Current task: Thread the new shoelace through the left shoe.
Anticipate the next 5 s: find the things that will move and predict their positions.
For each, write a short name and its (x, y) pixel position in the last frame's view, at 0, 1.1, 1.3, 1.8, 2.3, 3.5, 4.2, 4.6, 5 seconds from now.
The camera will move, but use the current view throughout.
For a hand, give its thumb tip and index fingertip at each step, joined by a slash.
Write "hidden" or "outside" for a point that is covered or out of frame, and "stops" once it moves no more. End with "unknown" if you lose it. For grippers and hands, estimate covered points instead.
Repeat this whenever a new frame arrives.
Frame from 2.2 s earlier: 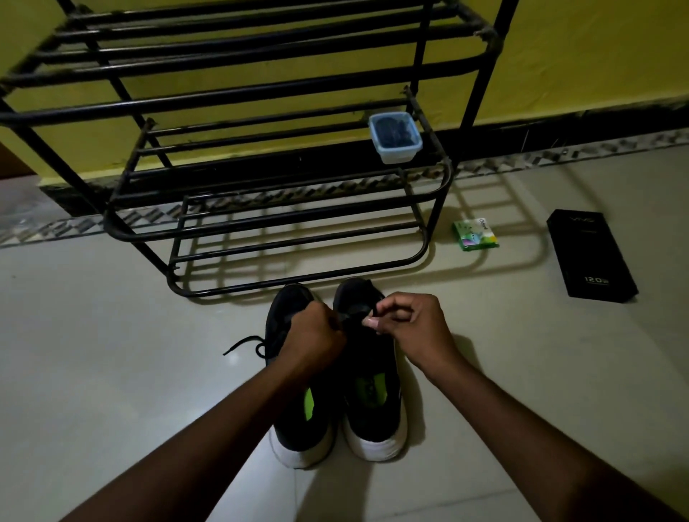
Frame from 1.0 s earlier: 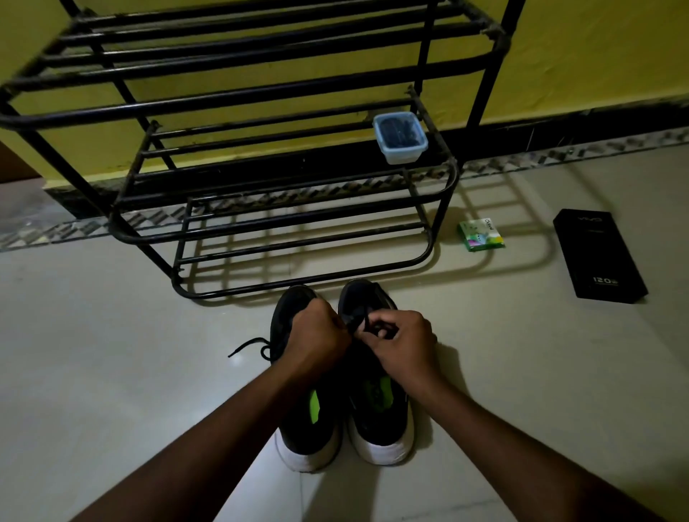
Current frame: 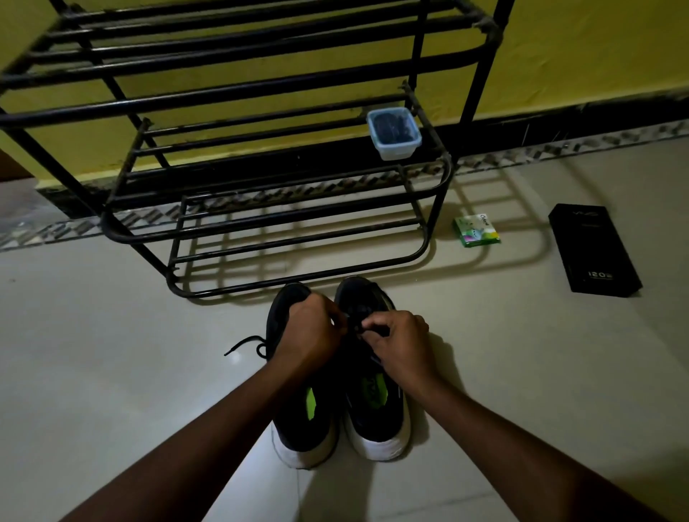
black shoelace: (357, 320) (340, 325) (325, 328) (345, 323) (349, 313) (323, 311) (369, 326) stops
left hand: (337, 324)/(345, 326) (341, 317)/(334, 318) (314, 269)/(311, 288) (341, 325)/(339, 314) (339, 304)/(343, 297) (263, 323)/(261, 327) (362, 328)/(353, 329) (371, 331)/(362, 333) (368, 327)/(361, 331)
right hand: (358, 332)/(356, 324) (379, 357)/(379, 337) (380, 360)/(378, 338) (379, 361)/(378, 339) (368, 349)/(375, 332) (373, 288)/(372, 281) (385, 335)/(381, 321) (387, 338)/(386, 323) (388, 339)/(387, 324)

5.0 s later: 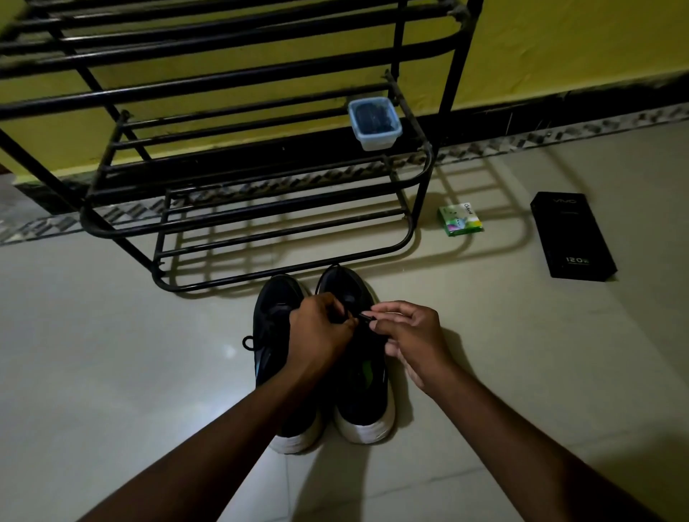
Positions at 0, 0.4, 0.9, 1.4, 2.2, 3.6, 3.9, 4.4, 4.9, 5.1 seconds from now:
black shoelace: (356, 314) (358, 314) (359, 309) (374, 302) (371, 300) (371, 297) (376, 299) (359, 307) (340, 316) (337, 318)
left hand: (353, 316)/(346, 320) (356, 315)/(347, 316) (354, 323)/(331, 302) (352, 323)/(322, 292) (348, 326)/(333, 299) (326, 266)/(326, 261) (346, 343)/(336, 323) (332, 337)/(332, 345) (324, 333)/(331, 330) (325, 333)/(328, 326)
right hand: (373, 328)/(371, 313) (367, 317)/(371, 310) (387, 303)/(384, 291) (392, 292)/(389, 301) (392, 294)/(384, 299) (410, 330)/(407, 328) (395, 317)/(399, 313) (366, 314)/(373, 309) (348, 322)/(351, 318) (343, 320)/(347, 318)

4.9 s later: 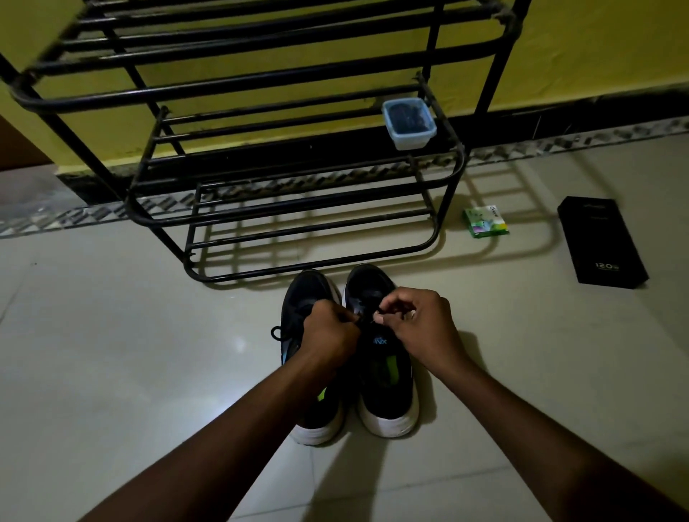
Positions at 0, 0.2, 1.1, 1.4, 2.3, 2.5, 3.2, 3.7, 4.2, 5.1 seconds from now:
black shoelace: (368, 311) (366, 313) (366, 314) (365, 315) (365, 318) (366, 318) (369, 317) (368, 320) (363, 316) (353, 314)
left hand: (352, 327)/(358, 325) (352, 327)/(355, 320) (354, 325)/(356, 327) (359, 321)/(353, 328) (356, 322)/(354, 327) (354, 324)/(353, 330) (364, 318)/(348, 330) (357, 323)/(347, 327) (354, 320)/(360, 316) (336, 312)/(325, 314)
right hand: (376, 317)/(380, 313) (371, 315)/(376, 313) (370, 320)/(377, 316) (371, 322)/(377, 318) (369, 325)/(375, 320) (374, 327)/(375, 320) (376, 321)/(382, 317) (377, 327)/(374, 317) (373, 325)/(370, 318) (395, 344)/(392, 324)

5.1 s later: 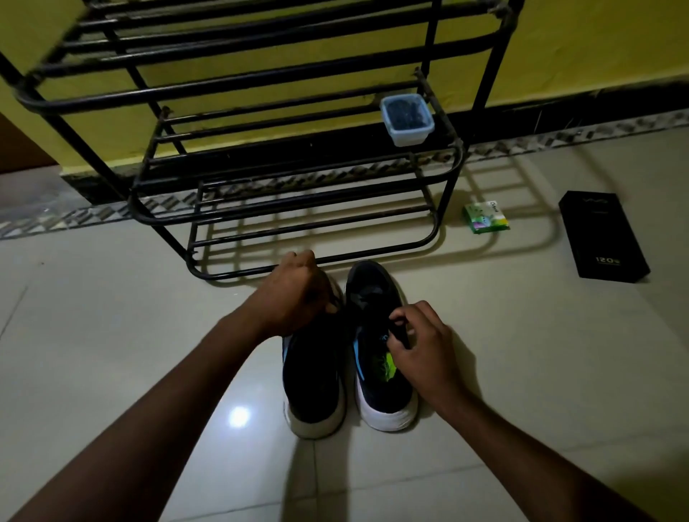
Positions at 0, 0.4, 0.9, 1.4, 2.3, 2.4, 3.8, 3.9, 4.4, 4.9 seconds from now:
black shoelace: (353, 310) (351, 309) (358, 305) (364, 302) (350, 277) (350, 274) (393, 312) (393, 312) (387, 311) (409, 308)
left hand: (336, 308)/(325, 310) (338, 305)/(330, 306) (342, 304)/(347, 300) (355, 303)/(354, 297) (290, 299)/(290, 299) (293, 292)/(292, 297) (386, 312)/(385, 316) (386, 310)/(384, 317) (388, 320)/(379, 309) (388, 324)/(354, 289)
right hand: (394, 339)/(391, 320) (394, 339)/(390, 320) (393, 339)/(391, 321) (391, 334)/(392, 316) (395, 262)/(395, 265) (396, 269)/(396, 264) (402, 321)/(404, 312) (402, 321)/(403, 312) (397, 309)/(415, 272) (420, 306)/(422, 314)

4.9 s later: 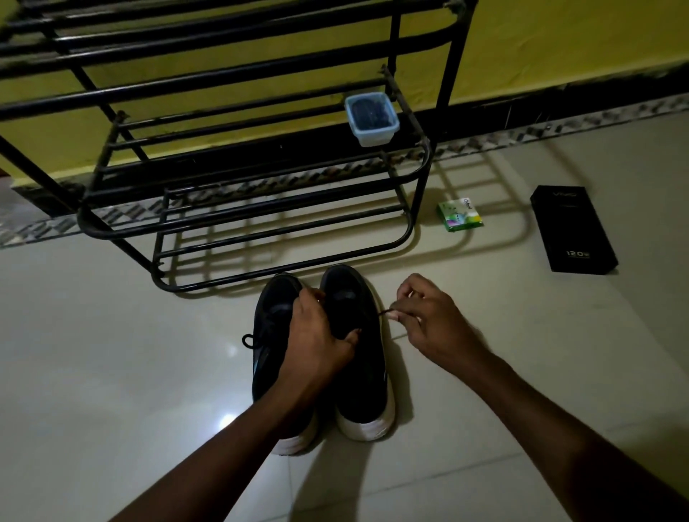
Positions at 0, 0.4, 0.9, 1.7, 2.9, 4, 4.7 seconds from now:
black shoelace: (382, 312) (402, 308) (380, 297) (381, 308) (368, 299) (343, 317) (343, 320)
left hand: (361, 330)/(325, 296) (358, 329)/(332, 298) (378, 324)/(373, 291) (333, 271)/(337, 270) (342, 330)/(335, 338) (321, 337)/(332, 334) (325, 337)/(334, 337)
right hand: (393, 310)/(395, 318) (386, 315)/(392, 308) (386, 277)/(384, 282) (411, 337)/(427, 350) (366, 326)/(366, 323) (341, 333)/(345, 324) (343, 338)/(343, 314)

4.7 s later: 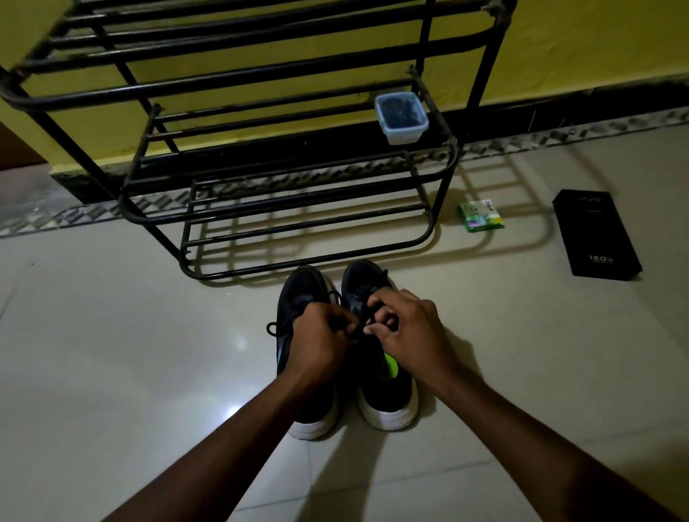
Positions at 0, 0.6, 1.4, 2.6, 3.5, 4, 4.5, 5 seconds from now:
black shoelace: (366, 312) (367, 315) (362, 317) (388, 309) (361, 319) (364, 318) (364, 317) (356, 302)
left hand: (347, 328)/(357, 328) (357, 334)/(360, 332) (364, 328)/(362, 327) (357, 321)/(359, 324) (359, 328)/(358, 324) (347, 331)/(356, 325) (352, 334)/(357, 333) (327, 299)/(333, 293)
right hand: (366, 330)/(367, 306) (384, 321)/(374, 308) (369, 329)/(370, 327) (398, 312)/(399, 313) (369, 331)/(372, 327) (371, 326)/(379, 326) (368, 331)/(374, 324) (380, 335)/(403, 316)

